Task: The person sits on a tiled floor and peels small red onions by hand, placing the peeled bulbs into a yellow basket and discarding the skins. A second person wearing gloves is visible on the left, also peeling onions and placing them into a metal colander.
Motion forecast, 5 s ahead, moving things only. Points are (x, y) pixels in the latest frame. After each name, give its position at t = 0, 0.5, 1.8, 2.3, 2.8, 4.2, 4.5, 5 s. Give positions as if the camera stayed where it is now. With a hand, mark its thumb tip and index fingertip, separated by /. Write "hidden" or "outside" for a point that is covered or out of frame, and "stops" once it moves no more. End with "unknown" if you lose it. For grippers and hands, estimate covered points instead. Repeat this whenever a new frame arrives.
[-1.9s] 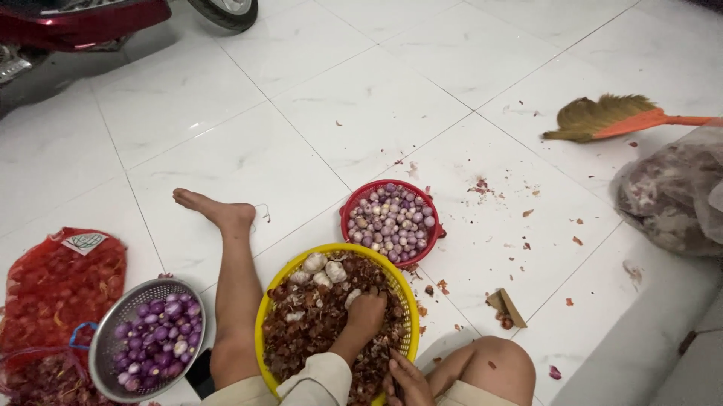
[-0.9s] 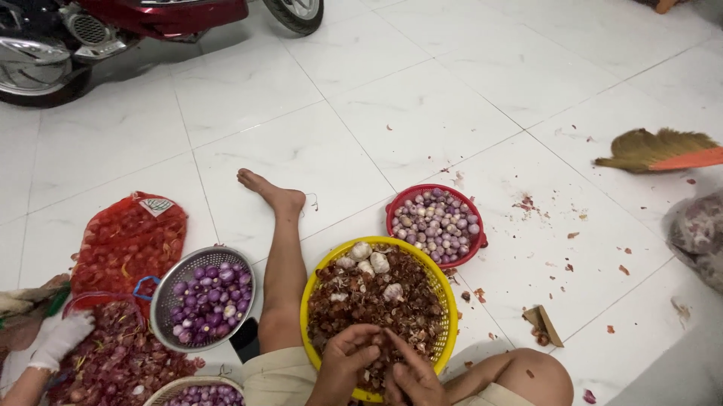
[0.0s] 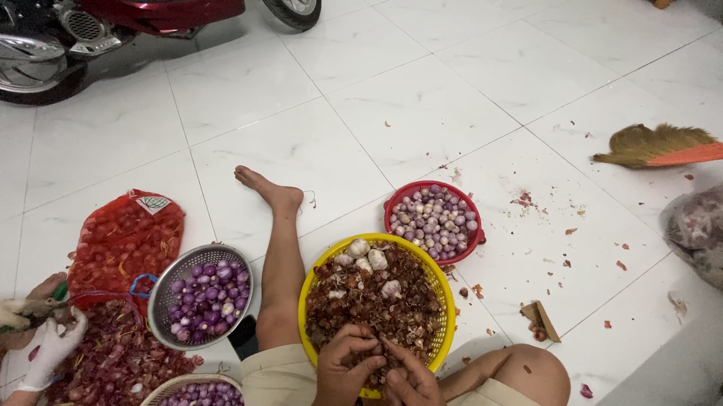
small knife with green handle: (385, 351) (401, 340) (387, 350) (395, 345) (386, 344) (389, 346) stops
left hand: (384, 354)/(378, 347) (367, 339)/(372, 323) (381, 355)/(375, 345) (369, 343)/(372, 326) (376, 338)/(379, 327) (372, 346)/(373, 335) stops
right hand: (389, 373)/(384, 342) (400, 359)/(400, 323) (391, 360)/(384, 343) (400, 358)/(397, 329) (390, 369)/(385, 330) (396, 364)/(391, 333) (396, 378)/(386, 335) (395, 378)/(386, 336)

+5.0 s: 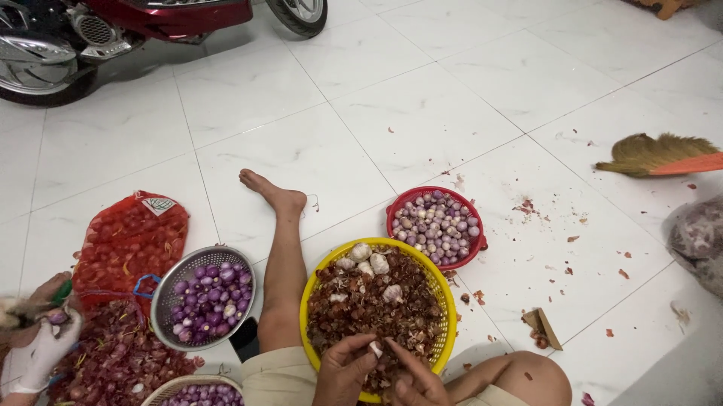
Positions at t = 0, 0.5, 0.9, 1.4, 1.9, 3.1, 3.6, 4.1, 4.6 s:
small knife with green handle: (391, 353) (405, 346) (395, 350) (389, 354) (391, 358) (401, 351) (395, 355) (394, 352) (402, 354)
right hand: (394, 383)/(386, 341) (408, 364)/(405, 330) (398, 373)/(391, 340) (395, 382)/(381, 342) (403, 380)/(386, 345) (405, 376)/(397, 339) (405, 384)/(397, 346) (397, 383)/(390, 341) (409, 369)/(401, 338)

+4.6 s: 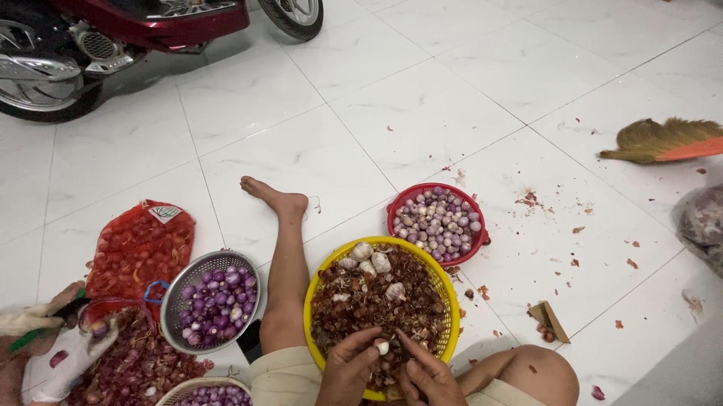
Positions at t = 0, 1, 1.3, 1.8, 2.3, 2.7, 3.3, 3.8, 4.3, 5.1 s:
small knife with green handle: (401, 347) (401, 348) (387, 354) (395, 343) (393, 348) (388, 353) (398, 346) (422, 355) (428, 360) (428, 359)
left hand: (376, 347)/(380, 328) (384, 357)/(379, 335) (376, 355)/(374, 341) (371, 352)/(367, 334) (369, 351)/(370, 335) (370, 349)/(372, 339) (371, 344)/(376, 334) (403, 296)/(411, 304) (405, 298)/(409, 287) (418, 330)/(416, 313)
right hand: (407, 362)/(400, 331) (408, 368)/(397, 335) (398, 373)/(382, 342) (400, 371)/(391, 329) (401, 364)/(391, 333) (397, 366)/(382, 338) (401, 364)/(393, 331) (418, 349)/(420, 336) (426, 346)/(427, 339) (427, 350)/(428, 344)

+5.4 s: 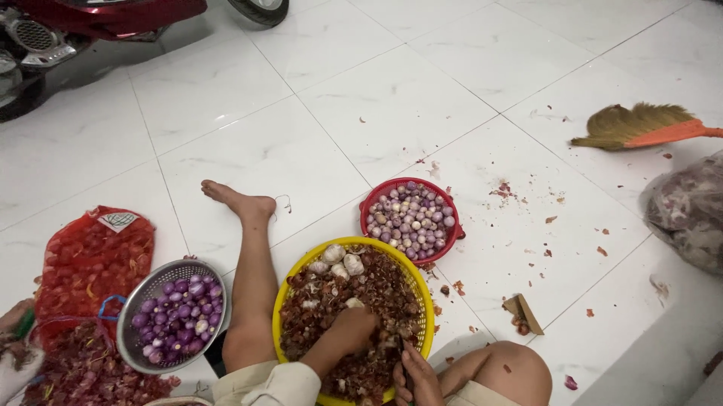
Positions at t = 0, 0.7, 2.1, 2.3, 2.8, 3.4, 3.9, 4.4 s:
small knife with green handle: (406, 363) (415, 379) (407, 368) (401, 368) (377, 368) (362, 364) (360, 365) (368, 361)
small red onion: hidden hidden (364, 331) (359, 335) (345, 349) stops
left hand: (362, 336)/(366, 334) (370, 360)/(380, 343) (367, 342)/(370, 330) (364, 336)/(366, 326) (346, 349)/(344, 339) (345, 351)/(348, 344) (354, 363)/(352, 346) (350, 360)/(349, 339)
right hand: (404, 349)/(406, 343) (414, 346)/(413, 350) (404, 347)/(407, 332) (395, 353)/(399, 336) (377, 367)/(371, 338) (355, 387)/(357, 345) (356, 379)/(352, 349) (367, 387)/(367, 343)

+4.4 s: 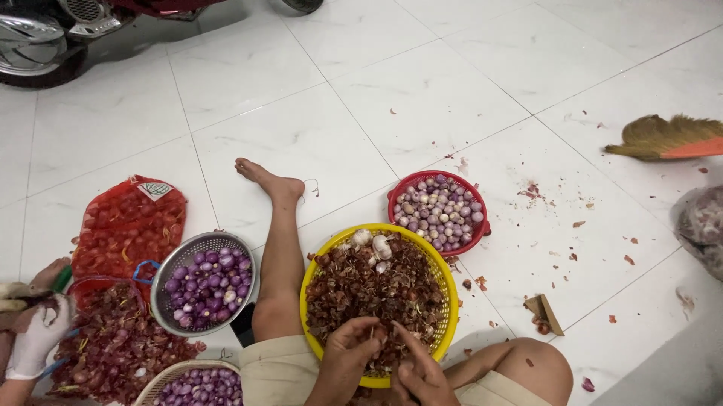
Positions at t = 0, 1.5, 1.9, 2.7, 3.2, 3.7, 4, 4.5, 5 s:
left hand: (379, 341)/(378, 322) (381, 341)/(376, 328) (384, 342)/(379, 328) (368, 327)/(373, 320) (380, 335)/(378, 332) (379, 341)/(374, 332) (382, 340)/(378, 326) (380, 334)/(379, 319) (381, 334)/(384, 323)
right hand: (398, 367)/(397, 326) (390, 361)/(384, 330) (398, 346)/(389, 334) (393, 364)/(385, 325) (389, 355)/(382, 323) (409, 350)/(386, 330) (402, 361)/(390, 323) (406, 355)/(391, 321) (411, 350)/(396, 321)

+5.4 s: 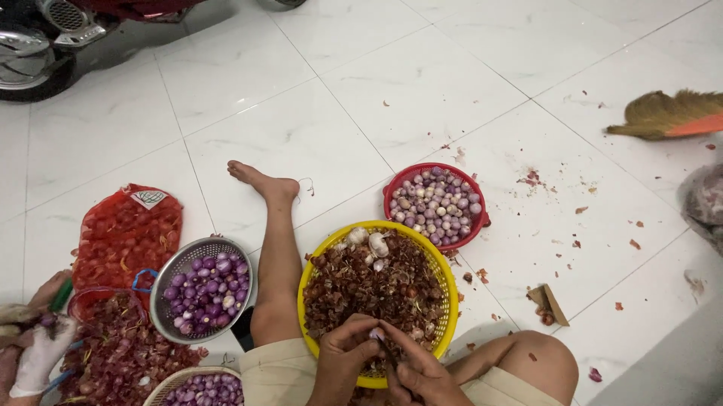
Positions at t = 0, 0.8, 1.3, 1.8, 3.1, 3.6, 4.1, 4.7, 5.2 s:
small knife with green handle: (390, 351) (398, 346) (397, 348) (419, 357) (415, 343) (409, 343) (406, 348) (418, 330) (407, 339)
small red onion: hidden hidden hidden hidden (374, 310) (384, 321) (388, 337) (379, 325) (384, 326)
left hand: (381, 341)/(381, 323) (378, 338)/(380, 327) (376, 349)/(373, 329) (375, 340)/(373, 330) (375, 303)/(381, 304) (384, 326)/(383, 313) (395, 346)/(388, 335) (368, 321)/(377, 304) (387, 331)/(382, 318)
right hand: (396, 359)/(383, 324) (406, 356)/(389, 324) (405, 361)/(389, 328) (417, 340)/(410, 321) (414, 352)/(412, 327) (401, 364)/(404, 324) (401, 357)/(395, 343) (413, 341)/(418, 307) (404, 362)/(402, 320)

